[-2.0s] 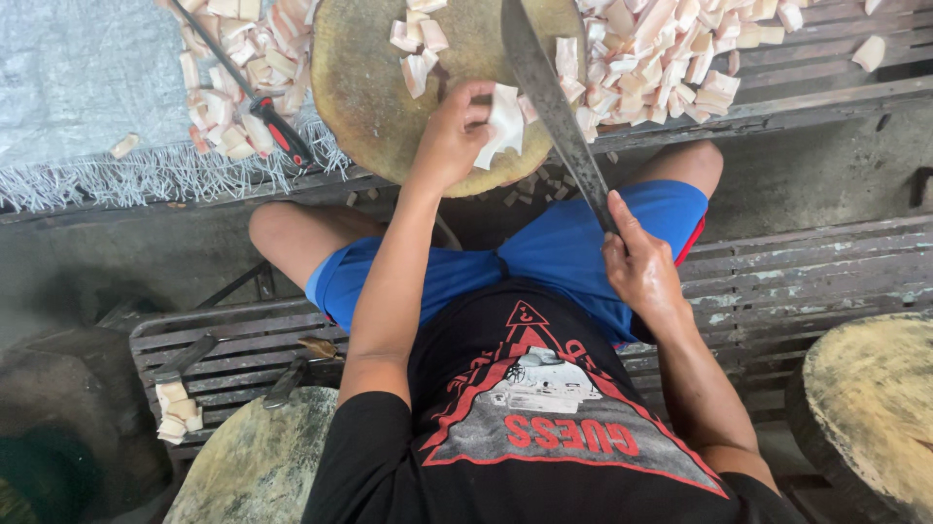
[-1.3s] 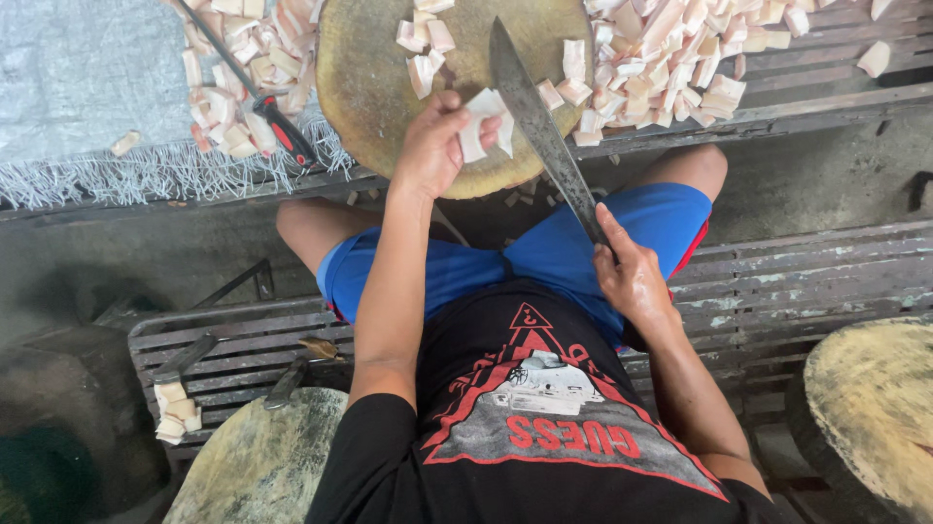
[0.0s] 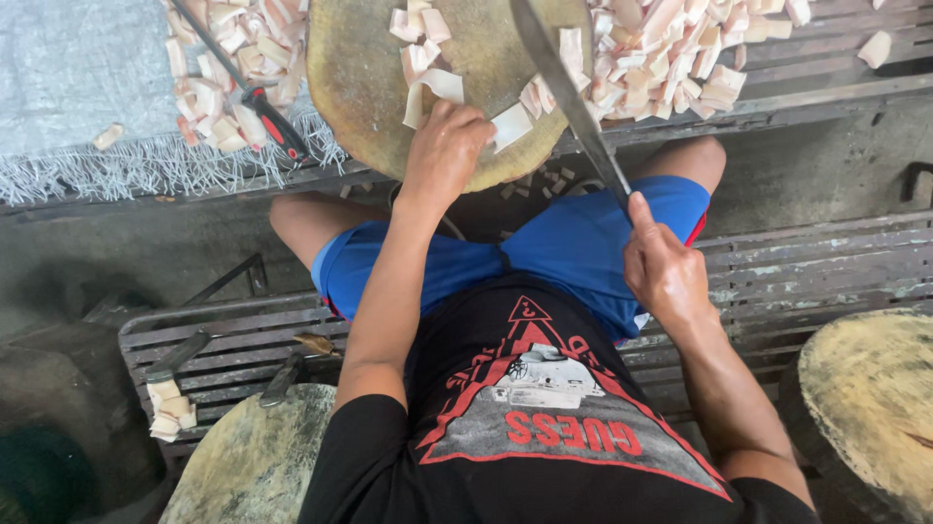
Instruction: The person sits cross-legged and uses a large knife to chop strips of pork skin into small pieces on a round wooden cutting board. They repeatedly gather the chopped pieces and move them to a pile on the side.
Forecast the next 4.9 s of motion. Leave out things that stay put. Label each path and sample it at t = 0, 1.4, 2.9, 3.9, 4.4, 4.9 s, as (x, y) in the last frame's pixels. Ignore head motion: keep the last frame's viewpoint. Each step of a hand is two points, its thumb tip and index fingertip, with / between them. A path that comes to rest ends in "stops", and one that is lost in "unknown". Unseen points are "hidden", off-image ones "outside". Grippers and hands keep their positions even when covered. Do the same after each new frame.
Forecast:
large knife: (586, 128) (655, 50) (562, 133) (556, 140) (687, 7) outside
wide piece of pork skin: (432, 90) (506, 96) (518, 113) (515, 110) hidden hidden
small cluster of chopped pork skin: (420, 35) (420, 35) (420, 35) (420, 35) outside hidden
left hand: (482, 139)/(491, 134) (498, 93)/(507, 81) (472, 151)/(483, 125) (409, 130)/(409, 95) (502, 25)/outside outside
right hand: (635, 241)/(638, 196) (670, 122)/(682, 71) (618, 226)/(612, 181) (615, 246)/(611, 203) (710, 95)/(719, 40) (683, 15)/outside

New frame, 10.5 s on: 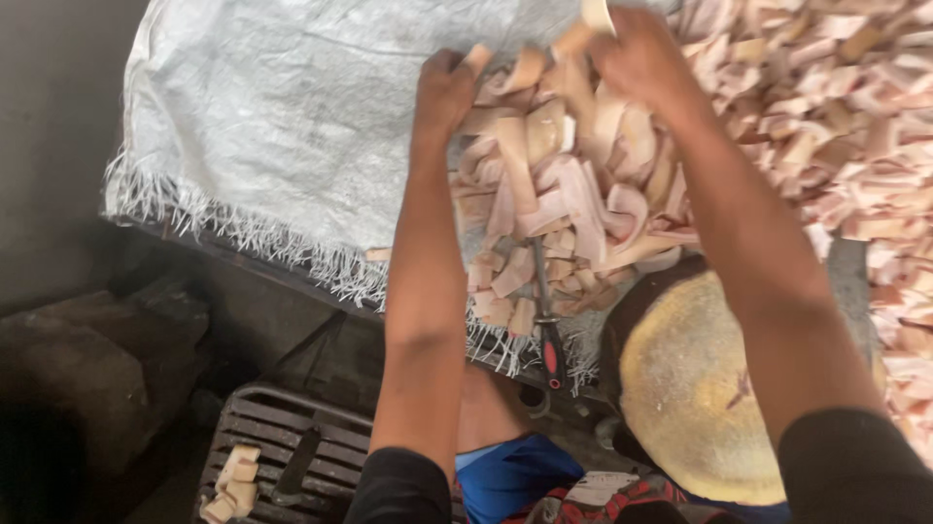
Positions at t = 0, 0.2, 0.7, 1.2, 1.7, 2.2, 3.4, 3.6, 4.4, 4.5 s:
large knife: (854, 313) (854, 313) (854, 313) (854, 313) (854, 313) (854, 313) outside outside outside outside
bunch of pork skin strips: (551, 138) (560, 155) (605, 195) (694, 273) (810, 449) (773, 415) (776, 441) stops
pink pork skin strip: hidden hidden hidden hidden hidden hidden (902, 504) (822, 494) (819, 489) (819, 481)
left hand: (475, 52)/(468, 49) (451, 112)/(466, 90) (548, 206)/(545, 174) (705, 318)/(701, 253) (800, 499)/(837, 432) (715, 406)/(745, 361) (899, 511)/(886, 456) (819, 510)/(809, 466) (795, 481)/(802, 459) (794, 477)/(798, 452)
right hand: (594, 32)/(593, 20) (677, 153)/(671, 155) (644, 219)/(698, 169) (696, 280)/(689, 269) (807, 450)/(780, 406) (867, 485)/(867, 452) outside outside outside outside

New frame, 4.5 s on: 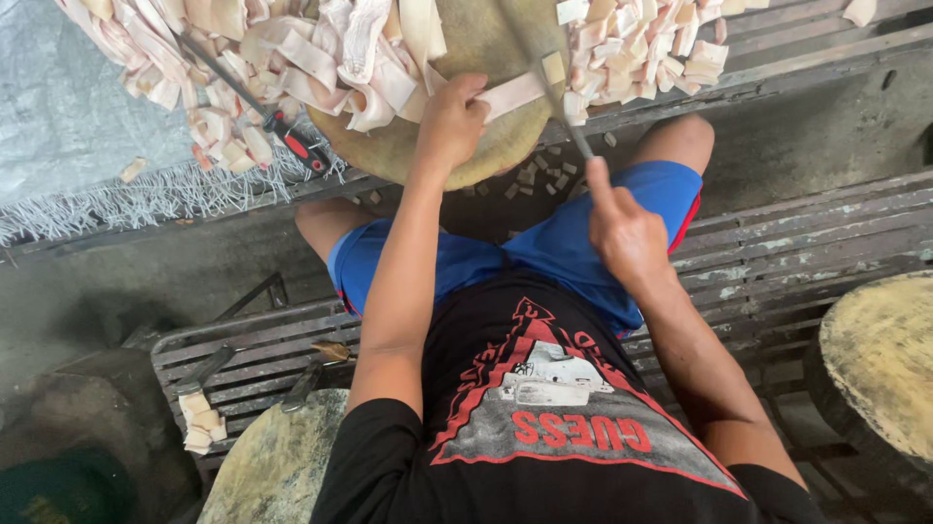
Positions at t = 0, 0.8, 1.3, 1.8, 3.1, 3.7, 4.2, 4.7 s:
large knife: (558, 109) (588, 113) (548, 160) (671, 46) (558, 105) (598, 96) (574, 104) (518, 139)
pale pork skin strip: (423, 29) (423, 29) (423, 29) (482, 43) (493, 113) (507, 103) (497, 106) (489, 113)
left hand: (483, 104)/(483, 84) (494, 96)/(483, 77) (422, 59)/(405, 30) (478, 30)/(476, 32) (456, 142)/(465, 111) (477, 126)/(488, 117) (480, 123)/(485, 119) (437, 92)/(435, 77)
right hand: (605, 208)/(602, 160) (613, 207)/(627, 168) (605, 240)/(607, 197) (677, 117)/(698, 63) (619, 201)/(615, 151) (633, 199)/(646, 157) (615, 205)/(625, 165) (590, 227)/(585, 182)

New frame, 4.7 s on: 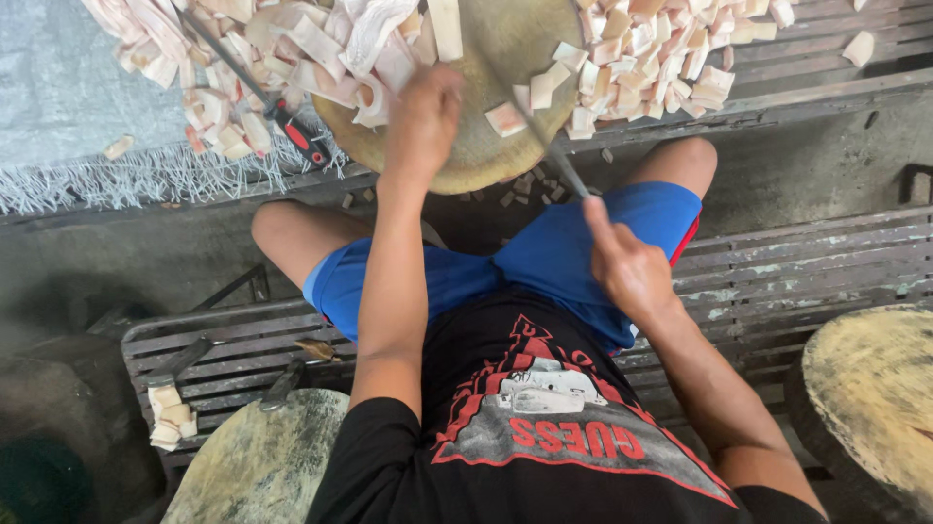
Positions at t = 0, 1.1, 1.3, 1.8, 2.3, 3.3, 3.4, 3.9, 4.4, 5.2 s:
large knife: (548, 146) (685, 86) (646, 106) (640, 108) (590, 103) (552, 123) (559, 122) (567, 123) (620, 65) (692, 84)
red-spotted pork skin strip: (446, 28) (492, 14) (538, 81) (545, 102) (539, 103) (525, 106) (522, 114) (511, 116) hidden hidden
long pork skin strip: (376, 31) (376, 31) (376, 31) (376, 31) (376, 31) (376, 31) (376, 31) (376, 31) (376, 31) (466, 2)
left hand: (457, 92)/(456, 78) (499, 29)/(491, 5) (503, 124)/(516, 108) (488, 139)/(506, 127) (490, 138)/(504, 121) (488, 126)/(507, 118) (490, 126)/(504, 121) (493, 130)/(496, 129) (419, 107)/(368, 64) (443, 32)/(442, 4)
right hand: (599, 238)/(599, 194) (685, 168)/(708, 122) (653, 196)/(682, 145) (643, 200)/(660, 158) (623, 206)/(628, 157) (610, 212)/(611, 165) (615, 216)/(612, 167) (615, 223)/(617, 177) (660, 152)/(662, 108) (689, 167)/(713, 117)

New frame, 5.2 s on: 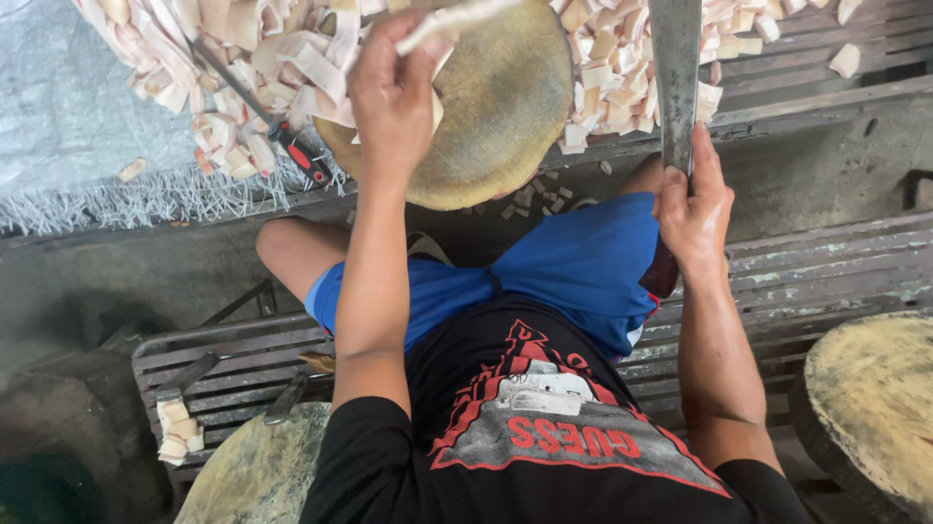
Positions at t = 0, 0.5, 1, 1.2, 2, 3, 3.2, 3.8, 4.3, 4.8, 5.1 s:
large knife: (676, 95) (629, 124) (562, 144) (661, 140) (562, 139) (543, 151) (591, 137) (536, 194) (663, 69) (600, 112) (686, 114)
long pork skin strip: (449, 22) (515, 150) (501, 150) (509, 143) (515, 133) (498, 124) (499, 129) hidden hidden hidden hidden
short curled pork skin piece: hidden (458, 35) (458, 35) (458, 35) (458, 35) (458, 35) (458, 35) (458, 35) (481, 29) (529, 98) (535, 112)
left hand: (433, 49)/(431, 23) (469, 182)/(467, 167) (468, 178)/(460, 163) (478, 161)/(473, 146) (491, 156)/(487, 145) (471, 142)/(485, 128) (474, 145)/(483, 137) (381, 76)/(385, 35) (470, 49)/(466, 37) (518, 122)/(511, 81) (530, 146)/(522, 98)
right hand: (677, 174)/(698, 125) (645, 219)/(664, 173) (616, 245)/(615, 199) (653, 237)/(681, 199) (610, 242)/(607, 190) (601, 249)/(594, 205) (619, 249)/(626, 207) (613, 272)/(602, 232) (680, 148)/(693, 100) (622, 201)/(640, 152) (676, 211)/(710, 175)

